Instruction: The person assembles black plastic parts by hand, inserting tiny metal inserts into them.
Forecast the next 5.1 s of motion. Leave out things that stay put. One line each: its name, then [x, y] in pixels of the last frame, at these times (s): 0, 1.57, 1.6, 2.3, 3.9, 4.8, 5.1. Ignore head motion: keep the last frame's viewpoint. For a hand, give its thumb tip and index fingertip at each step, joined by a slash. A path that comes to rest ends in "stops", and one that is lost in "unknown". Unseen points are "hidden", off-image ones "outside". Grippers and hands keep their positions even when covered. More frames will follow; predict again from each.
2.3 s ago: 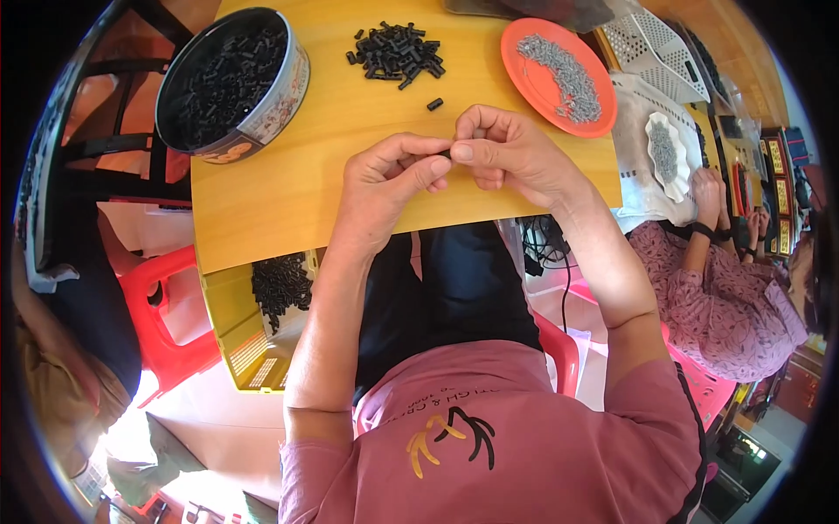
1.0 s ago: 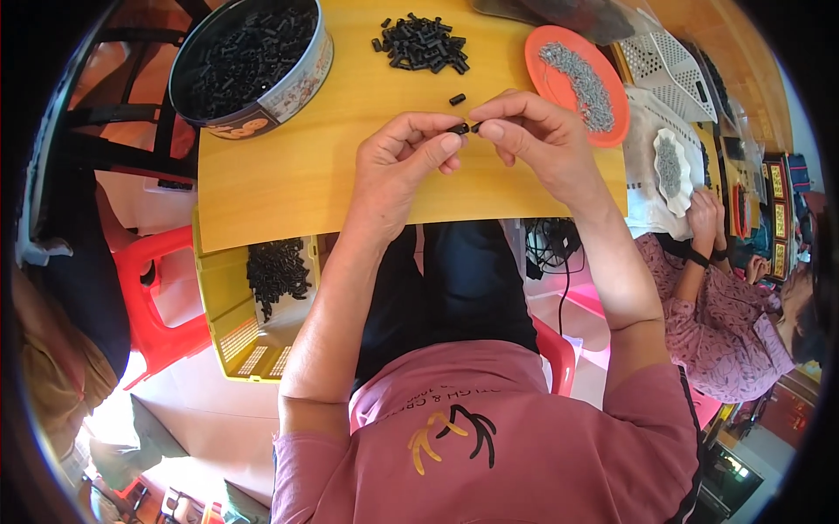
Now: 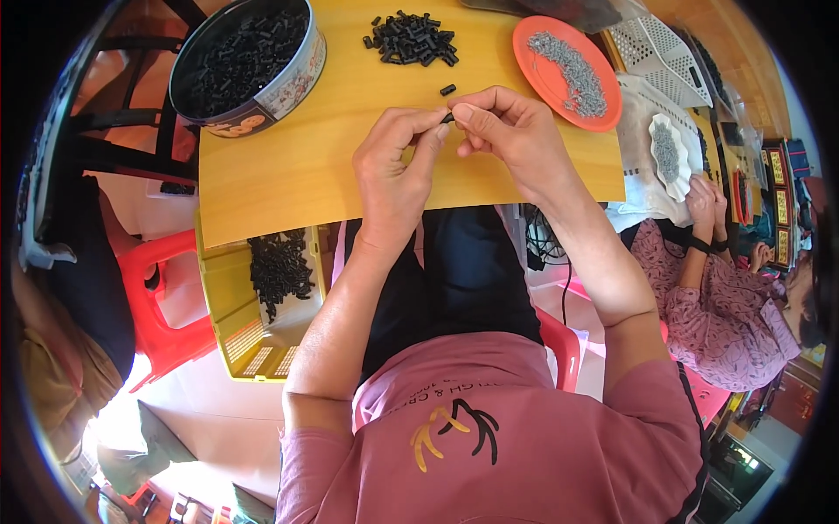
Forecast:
black plastic barrel: [446, 119] [467, 145] [468, 146] [473, 161] hidden hidden hidden
small black plastic plunger: [451, 115] [481, 142] [483, 141] [484, 158] hidden hidden hidden
black plastic barrel: [447, 89] [447, 89] [447, 89] [447, 89] [446, 85] [425, 107] [406, 109]
left hand: [441, 130]/[440, 116] [460, 159]/[456, 136] [463, 161]/[460, 138] [462, 173]/[469, 152] [404, 142]/[408, 118] [418, 122]/[416, 105] [405, 117]/[401, 97]
right hand: [462, 109]/[454, 110] [500, 125]/[458, 151] [502, 125]/[461, 152] [496, 144]/[473, 165] [454, 97]/[447, 90] [439, 116]/[430, 110] [498, 71]/[482, 63]

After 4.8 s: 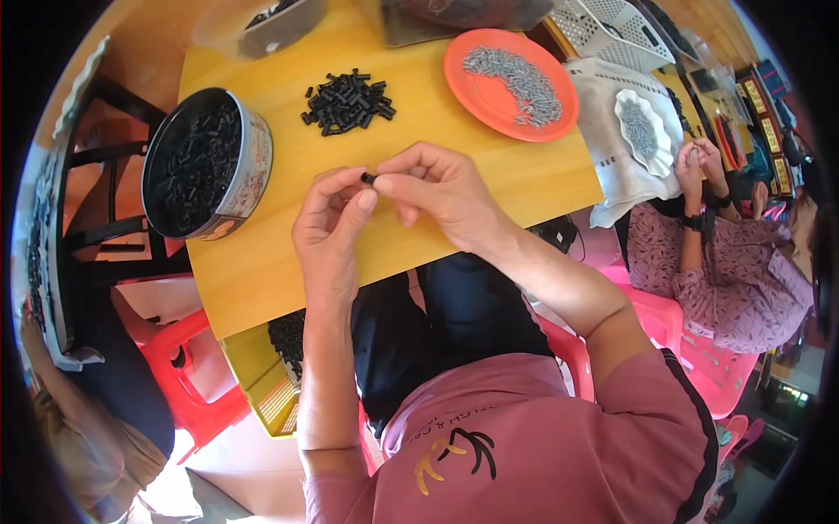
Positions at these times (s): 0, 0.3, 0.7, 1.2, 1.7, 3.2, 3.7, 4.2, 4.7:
black plastic barrel: [368, 178] [354, 183] [361, 184] [364, 186] [360, 184] [352, 188] [367, 191] [363, 184] [360, 192]
right hand: [383, 184]/[375, 177] [424, 124]/[409, 117] [488, 84]/[484, 75] [481, 89]/[483, 81] [389, 156]/[379, 148] [354, 144]/[349, 136] [360, 156]/[357, 147] [382, 163]/[368, 153] [390, 181]/[379, 172]

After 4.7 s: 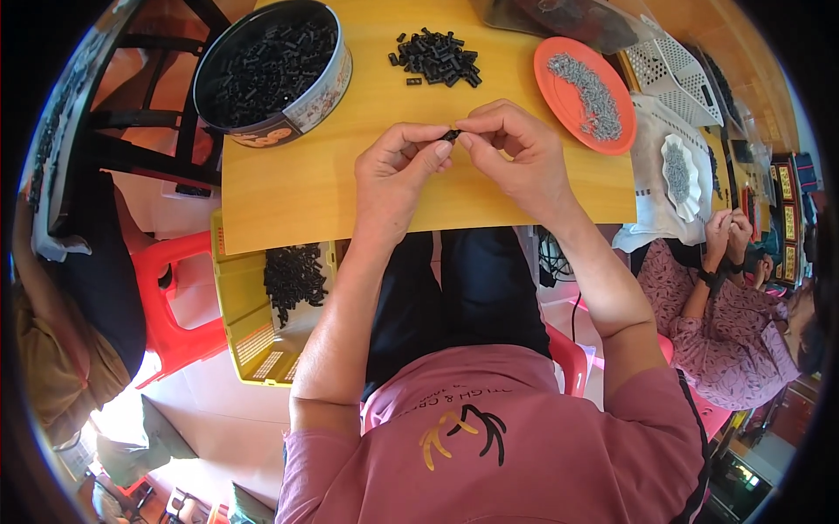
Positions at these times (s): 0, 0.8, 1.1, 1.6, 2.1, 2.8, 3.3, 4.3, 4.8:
black plastic barrel: [448, 136] [469, 143] [480, 153] [495, 189] hidden hidden hidden hidden hidden
small black plastic plunger: [458, 132] [483, 139] [492, 154] hidden hidden hidden hidden hidden hidden
black plastic barrel: [414, 81] [414, 81] [414, 81] [414, 81] [414, 81] [441, 145] [475, 159] stops
left hand: [445, 144]/[443, 131] [460, 151]/[465, 134] [470, 165]/[477, 141] [486, 203]/[491, 180] [285, 297]/[270, 277] [420, 173]/[419, 149] [470, 174]/[469, 153] [469, 171]/[469, 154] [476, 170]/[474, 155]
right hand: [470, 139]/[463, 127] [498, 131]/[468, 159] [507, 142]/[482, 173] [506, 167]/[488, 191] [437, 95]/[432, 81] [449, 151]/[446, 139] [488, 171]/[484, 154] [585, 115]/[589, 111] [568, 98]/[572, 96]

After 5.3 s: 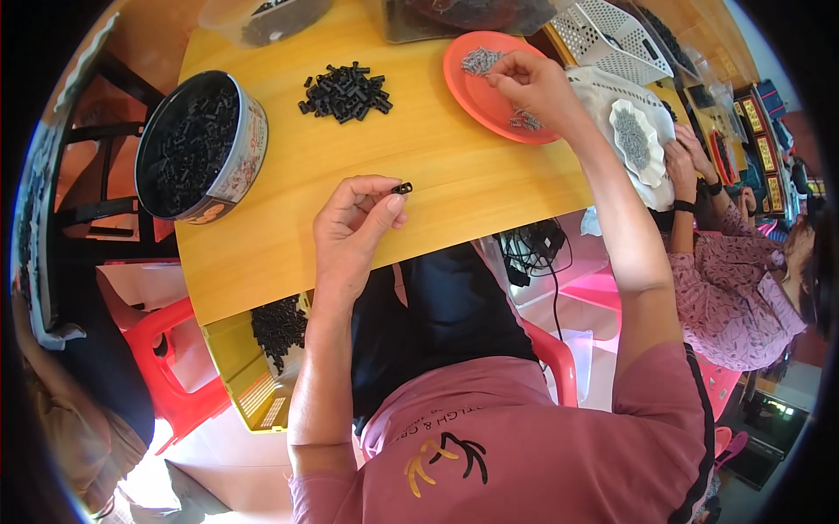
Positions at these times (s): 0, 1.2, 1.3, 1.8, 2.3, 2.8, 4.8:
right hand: [495, 82]/[495, 78] [511, 74]/[497, 56] [511, 75]/[498, 52] [533, 82]/[528, 69] [523, 115]/[520, 107] [527, 102]/[525, 94] [501, 93]/[501, 88]

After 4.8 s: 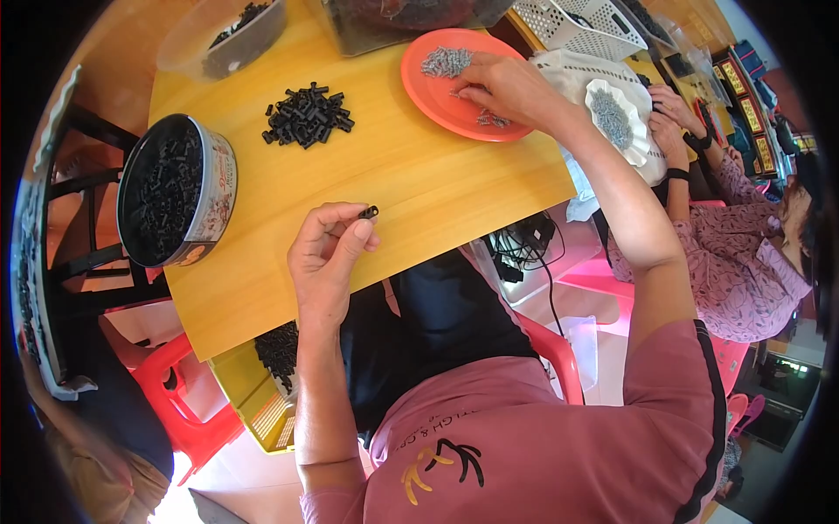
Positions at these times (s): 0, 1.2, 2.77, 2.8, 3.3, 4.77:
black plastic barrel: [368, 214] [354, 202] [348, 198] [348, 198] [352, 201] [366, 210]
tiny metal spring: [455, 93] [368, 171] hidden hidden hidden hidden
left hand: [364, 224]/[360, 208] [349, 214]/[348, 198] [344, 211]/[342, 196] [345, 212]/[342, 196] [351, 214]/[347, 197] [369, 221]/[363, 204]
right hand: [466, 91]/[466, 85] [382, 173]/[368, 159] [338, 140]/[336, 130] [339, 141]/[338, 131] [357, 120]/[354, 112] [369, 111]/[364, 104]

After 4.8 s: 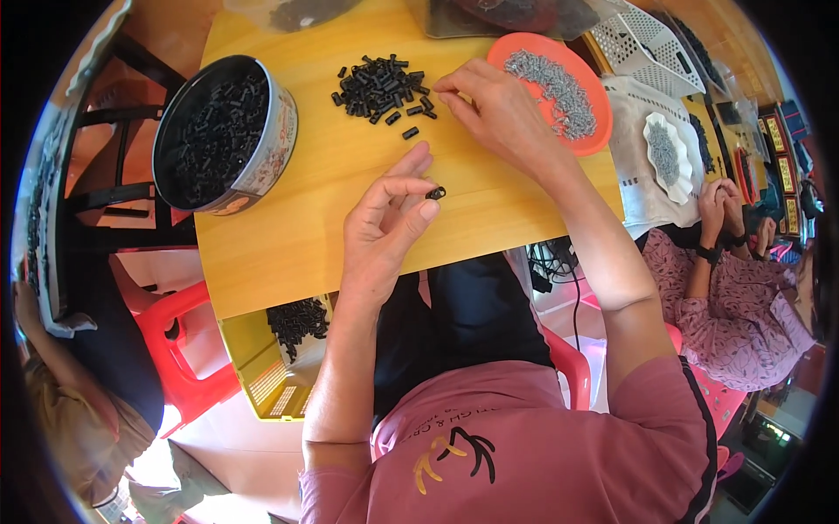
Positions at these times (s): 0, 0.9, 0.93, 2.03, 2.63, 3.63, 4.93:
black plastic barrel: [435, 194] [436, 195] [437, 193] [439, 186] [430, 183] [405, 251] hidden
small black plastic plunger: hidden [435, 123] [437, 121] [452, 180] [447, 179] [417, 248] hidden
left hand: [437, 206]/[433, 188] [434, 205]/[432, 186] [433, 204]/[431, 185] [434, 198]/[431, 182] [424, 194]/[420, 176] [398, 263]/[393, 243] [399, 165]/[396, 143]
right hand: [448, 96]/[443, 89] [446, 126]/[440, 116] [448, 126]/[440, 115] [459, 185]/[455, 177] [466, 173]/[452, 180] [431, 228]/[411, 250] [421, 148]/[415, 134]

